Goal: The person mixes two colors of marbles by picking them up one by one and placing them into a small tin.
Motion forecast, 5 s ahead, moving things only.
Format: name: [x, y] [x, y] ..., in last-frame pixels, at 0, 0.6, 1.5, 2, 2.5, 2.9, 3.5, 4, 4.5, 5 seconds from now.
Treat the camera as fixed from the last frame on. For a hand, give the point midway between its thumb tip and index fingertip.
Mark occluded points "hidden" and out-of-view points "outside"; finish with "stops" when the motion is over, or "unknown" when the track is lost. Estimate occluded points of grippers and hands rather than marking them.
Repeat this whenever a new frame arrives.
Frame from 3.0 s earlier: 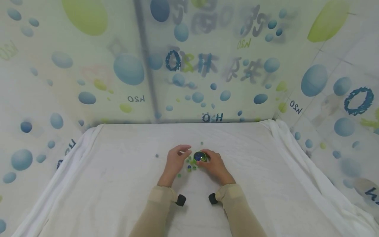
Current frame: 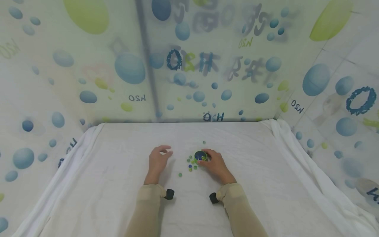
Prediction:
light blue marble: [156, 155] [156, 155] [156, 155] [156, 155] [156, 155] [156, 155] [158, 155] [161, 152] [165, 151] [174, 149]
left hand: [167, 150] [165, 152] [161, 153] [159, 155] [157, 157] [156, 157] [156, 157] [157, 154] [162, 151] [171, 149]

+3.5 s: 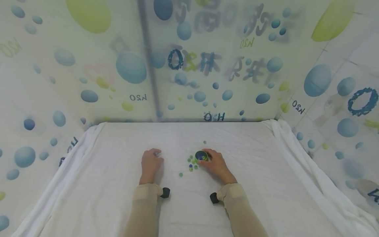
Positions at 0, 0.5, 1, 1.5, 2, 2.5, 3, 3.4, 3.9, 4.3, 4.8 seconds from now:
light blue marble: [159, 155] [162, 152] [166, 151] [175, 148] [181, 146] [186, 146] [191, 148] [195, 149] [197, 150] hidden hidden
left hand: [157, 156] [158, 153] [163, 151] [172, 148] [179, 145] [183, 145] [189, 147] [192, 149] [194, 150] [193, 150] [191, 152]

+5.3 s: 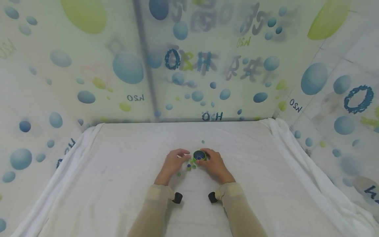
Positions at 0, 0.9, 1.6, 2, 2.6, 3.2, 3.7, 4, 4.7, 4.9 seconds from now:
green glass marble: [179, 174] [179, 174] [179, 174] [179, 174] [180, 174] [184, 176] [184, 176] [184, 175] [186, 169] [186, 166]
left hand: [187, 154] [182, 167] [176, 174] [176, 174] [176, 175] [179, 176] [181, 177] [181, 177] [182, 169] [183, 166]

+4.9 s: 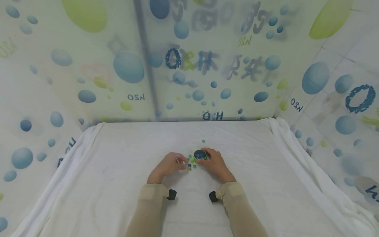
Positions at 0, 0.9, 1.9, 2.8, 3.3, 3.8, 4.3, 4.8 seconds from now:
green glass marble: [187, 165] [190, 159] [192, 149] hidden hidden hidden hidden hidden
left hand: [184, 165] [186, 159] [189, 148] [191, 148] [189, 149] [187, 156] [186, 163] [185, 165]

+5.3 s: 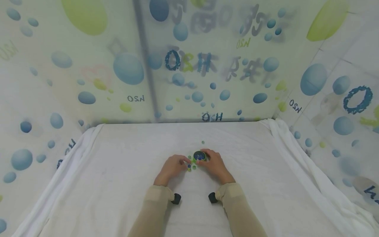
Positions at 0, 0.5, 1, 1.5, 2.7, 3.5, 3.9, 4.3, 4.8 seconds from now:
dark blue marble: [189, 166] [189, 165] [189, 164] [188, 160] [191, 153] [193, 151] [197, 156] hidden hidden
left hand: [185, 165] [186, 166] [186, 165] [185, 161] [188, 153] [190, 151] stops

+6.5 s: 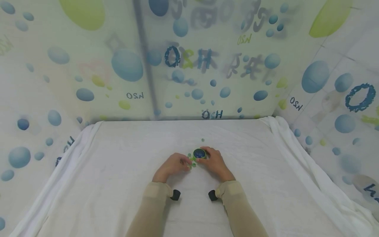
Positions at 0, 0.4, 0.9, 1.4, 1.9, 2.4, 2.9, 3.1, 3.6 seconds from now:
yellow-green marble: [189, 167] [190, 167] [190, 166] [189, 164] [188, 159] [189, 152] [191, 149] [192, 149] [194, 149]
left hand: [187, 167] [187, 167] [186, 167] [186, 165] [185, 159] [186, 153] [188, 149] [189, 149] [191, 149]

